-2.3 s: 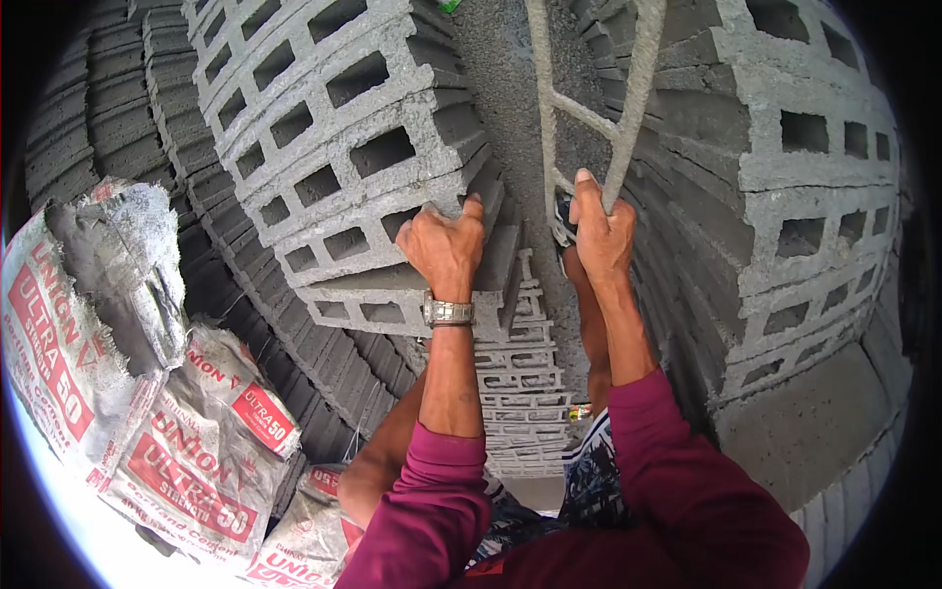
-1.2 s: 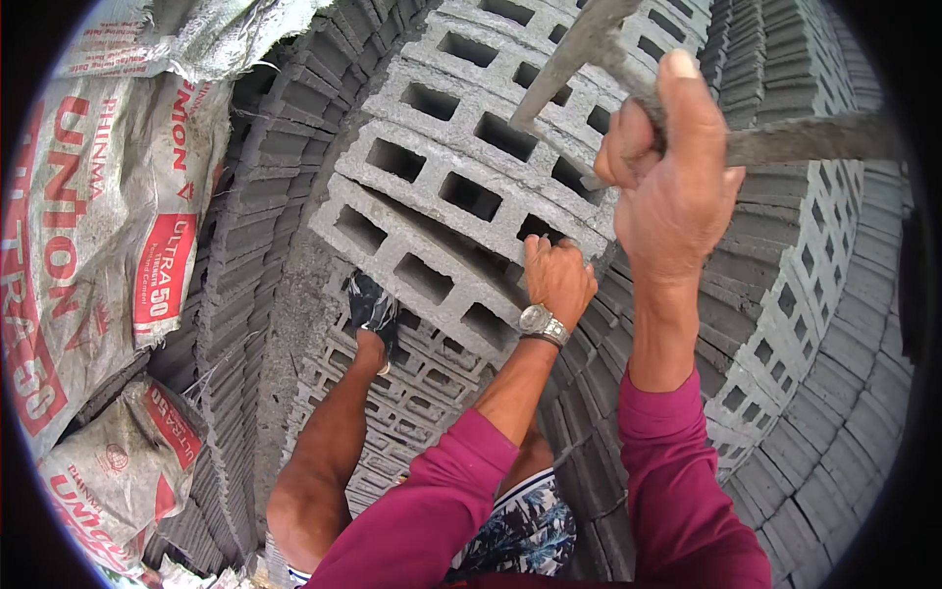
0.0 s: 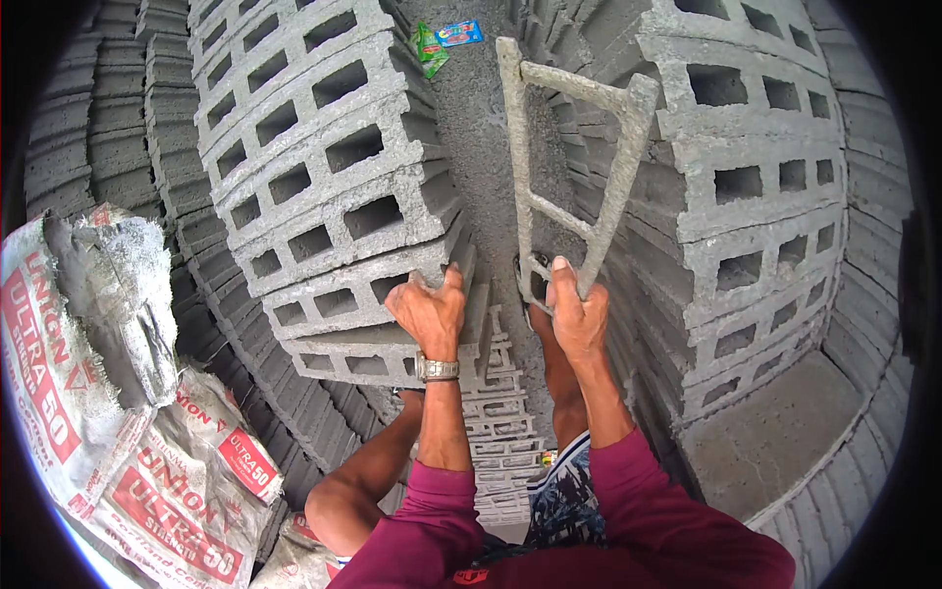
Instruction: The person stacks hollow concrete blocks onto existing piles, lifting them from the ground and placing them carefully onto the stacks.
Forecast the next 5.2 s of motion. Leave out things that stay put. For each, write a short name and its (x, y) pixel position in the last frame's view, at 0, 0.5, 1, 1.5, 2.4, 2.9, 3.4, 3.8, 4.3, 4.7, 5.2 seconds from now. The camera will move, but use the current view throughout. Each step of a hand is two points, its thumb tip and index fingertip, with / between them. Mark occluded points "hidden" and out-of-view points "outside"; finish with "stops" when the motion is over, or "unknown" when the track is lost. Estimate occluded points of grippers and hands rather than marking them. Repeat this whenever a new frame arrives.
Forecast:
ladder-shaped metal frame: (567, 184) (552, 192) (549, 139) (559, 144) (531, 142) (512, 136) (572, 105) (556, 98) (537, 76) (507, 83) (529, 85)
gray hollow concrete block: (350, 300) (364, 309) (359, 312) (359, 314) (362, 313) (358, 308) (363, 320) stops
gray hollow concrete block: (318, 240) (318, 240) (318, 240) (318, 240) (318, 240) (318, 240) (317, 239) (328, 248) (335, 263) (331, 265) (327, 256)
left hand: (452, 267)/(427, 287) (457, 325)/(431, 333) (438, 324)/(411, 327) (448, 377)/(416, 323) (440, 329)/(411, 339) (459, 318)/(432, 336) (433, 195)/(399, 212) (445, 224)/(421, 246) (391, 270)/(374, 292) (392, 273)/(373, 297) (447, 246)/(412, 256)
right hand: (559, 260)/(552, 299) (549, 265)/(546, 294) (530, 174)/(518, 217) (541, 172)/(525, 210) (511, 196)/(508, 227) (513, 194)/(510, 227) (539, 183)/(535, 226) (539, 184)/(535, 224) (513, 112)/(499, 158) (494, 121)/(487, 164) (518, 152)/(516, 190)

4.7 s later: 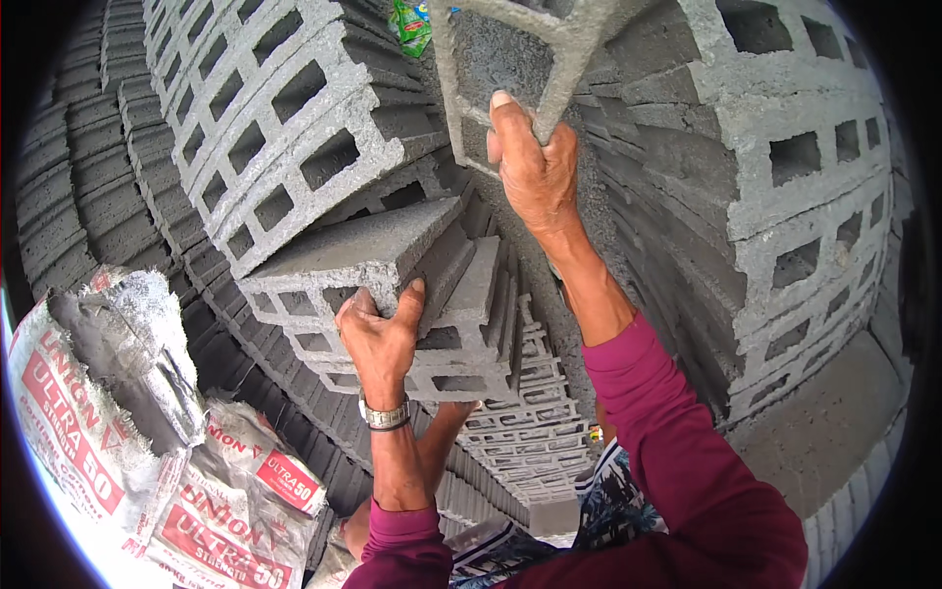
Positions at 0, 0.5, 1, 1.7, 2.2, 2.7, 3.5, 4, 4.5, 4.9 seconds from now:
ladder-shaped metal frame: (508, 52) (536, 51) (632, 6) hidden outside outside hidden outside outside outside
gray hollow concrete block: (283, 200) (283, 200) (300, 191) (308, 198) (307, 180) (303, 181) (304, 208) (289, 194) (301, 200) (280, 198)
left hand: (408, 286)/(391, 315) (467, 248)/(431, 261) (435, 137)/(394, 147) (426, 125)/(407, 152) (441, 96)/(419, 118) (440, 104)/(419, 126) (450, 151)/(430, 170) (360, 183)/(327, 237) (378, 214)/(352, 254) (376, 126)/(351, 154)
right hand: (500, 100)/(500, 152) (534, 136)/(538, 181) (605, 168)/(611, 223) outside (264, 42)/(318, 63) (266, 46)/(326, 67) outside outside/(467, 18) (466, 14)/(472, 64) outside/(505, 46)

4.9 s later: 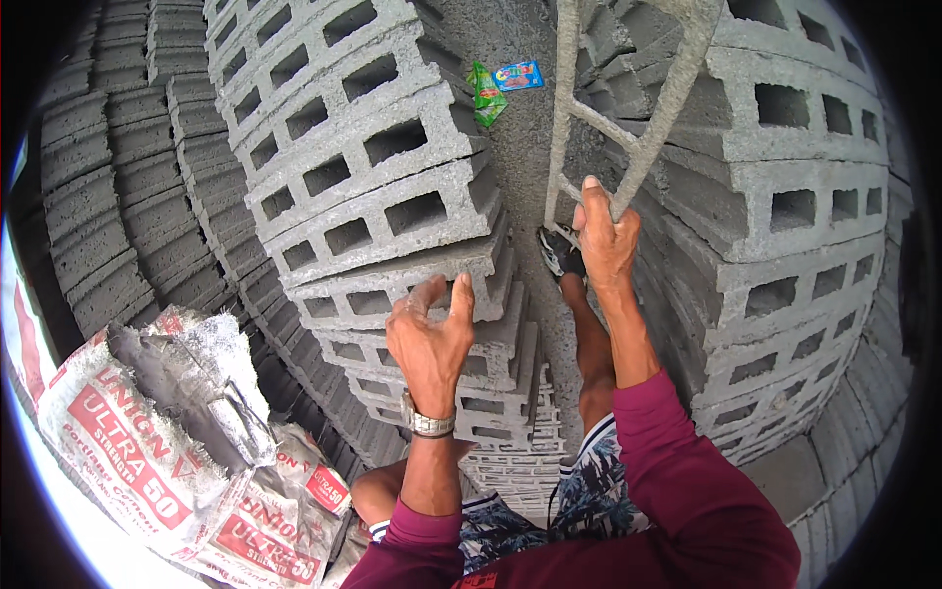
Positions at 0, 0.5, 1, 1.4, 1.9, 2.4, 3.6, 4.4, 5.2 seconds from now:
ladder-shaped metal frame: (611, 121) (584, 106) (593, 95) (579, 57) (569, 63) (526, 62) (367, 120) (360, 130) (360, 130)
gray hollow concrete block: (459, 430) (459, 430) (459, 430) (459, 430) (459, 430) (459, 430) (459, 430) (449, 411) (470, 441)
gray hollow concrete block: (358, 233) (356, 235) (371, 232) (369, 250) (370, 251) (376, 246) (357, 246) stops
left hand: (473, 279)/(442, 282) (474, 197)/(436, 220) (475, 227)/(440, 255) (448, 256)/(426, 284) (449, 255)/(422, 286) (461, 255)/(427, 287) (448, 341)/(423, 315) (383, 409)/(364, 393) (405, 456)/(390, 458)
right hand: (590, 180)/(579, 221) (576, 162)/(564, 200) (577, 152)/(563, 190) (560, 98)/(543, 137) (550, 102)/(539, 137) (526, 119)/(523, 151) (428, 150)/(456, 133) (472, 442)/(495, 420) (502, 442)/(524, 441)

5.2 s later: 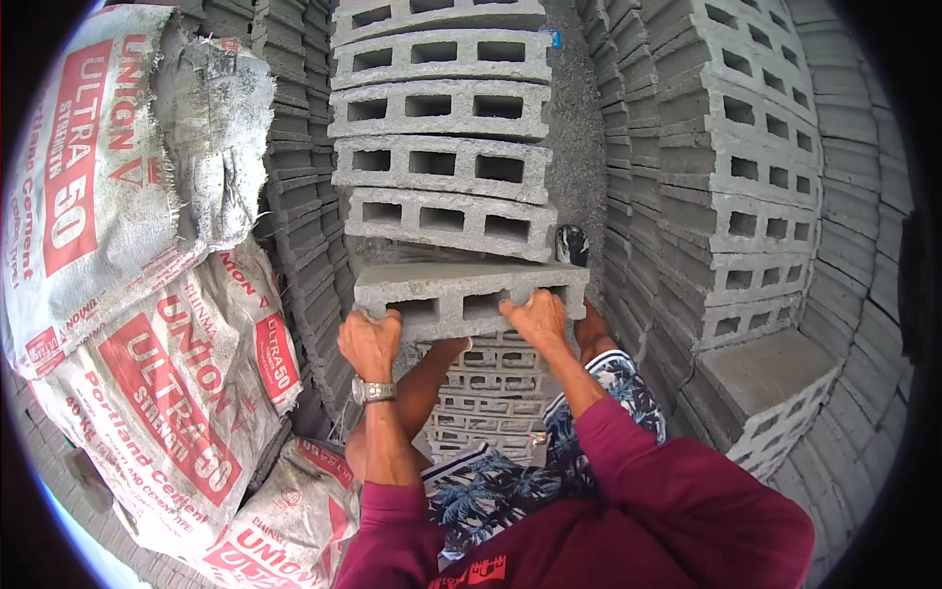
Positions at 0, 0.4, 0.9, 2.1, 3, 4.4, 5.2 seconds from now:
gray hollow concrete block: (471, 299) (586, 398) (796, 368) (819, 360) stops
gray hollow concrete block: (446, 219) (446, 219) (446, 219) (446, 219) (468, 245) (811, 302) (821, 300)
left hand: (387, 314)/(365, 323) (424, 459)/(408, 445) (718, 385)/(678, 395) (442, 269)/(425, 265) (384, 264)/(365, 271) (774, 319)/(734, 315) (395, 185)/(380, 186)
right hand: (506, 305)/(526, 314) (615, 409)/(639, 394) (799, 372)/(805, 378) (706, 280)/(701, 266) (491, 249)/(515, 253) (823, 312)/(828, 322) (642, 199)/(644, 188)

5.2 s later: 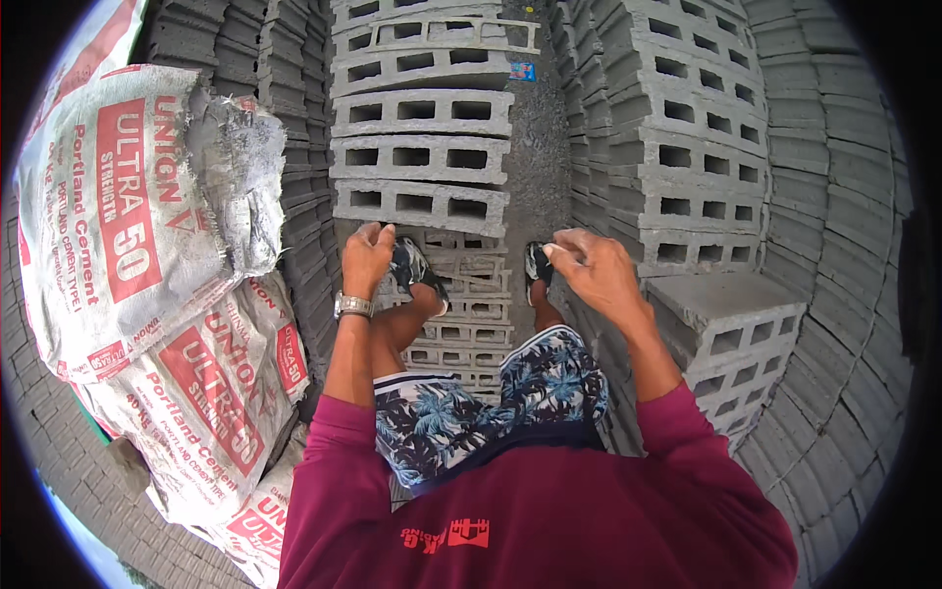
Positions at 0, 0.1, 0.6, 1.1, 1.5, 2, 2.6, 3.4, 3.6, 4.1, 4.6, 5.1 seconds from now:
gray hollow concrete block: (418, 205) (418, 205) (415, 218) (445, 247) (541, 278) (724, 262) (726, 276) (751, 273) stops
gray hollow concrete block: (417, 158) (417, 158) (417, 158) (417, 158) (417, 158) (417, 158) (417, 158) (419, 175) (419, 178) (454, 217) (617, 199) (727, 229)
left hand: (389, 231)/(377, 228) (351, 216)/(338, 216) (355, 208)/(343, 207) (374, 281)/(357, 298) (415, 345)/(396, 357) (670, 280)/(630, 299) (679, 286)/(647, 277) (355, 171)/(339, 177) (351, 177)/(339, 181) (365, 248)/(345, 265) (517, 245)/(483, 280) (704, 232)/(666, 245)
right hand: (555, 253)/(565, 240) (470, 246)/(489, 236) (419, 215)/(449, 227) (480, 243)/(499, 246) (585, 289)/(610, 284) (760, 282)/(770, 291) (773, 282)/(784, 281) (418, 165)/(449, 181) (421, 172)/(453, 183) (481, 209)/(505, 214) (684, 209)/(705, 214) (775, 237)/(785, 251)

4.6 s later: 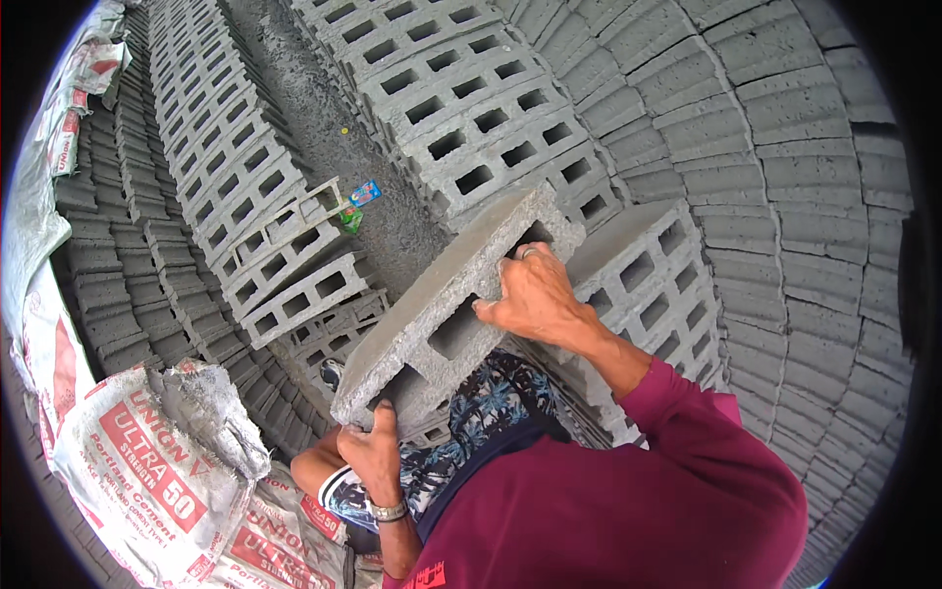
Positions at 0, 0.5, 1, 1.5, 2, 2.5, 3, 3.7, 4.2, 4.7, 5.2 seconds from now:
gray hollow concrete block: (449, 312) (583, 240) (586, 237) (615, 232) stops
gray hollow concrete block: (299, 303) (299, 303) (299, 303) (299, 303) (314, 308) (333, 330) (479, 199) (564, 194) (561, 190) (561, 179) (557, 175)
left hand: (383, 404)/(377, 434) (539, 283)/(513, 315) (504, 309)/(476, 308) (254, 339)/(249, 346) (273, 336)/(271, 340) (288, 403)/(282, 422) (387, 273)/(374, 305) (508, 239)/(487, 275) (502, 231)/(467, 254) (498, 222)/(479, 247) (176, 265)/(179, 269)
right hand: (485, 306)/(515, 286) (625, 221)/(647, 220) (618, 201)/(640, 189) (322, 311)/(341, 298) (321, 305)/(343, 301) (353, 317)/(375, 308) (513, 190)/(542, 190) (594, 184)/(615, 181) (588, 183)/(607, 180) (582, 168)/(597, 162) (582, 167)/(599, 160)

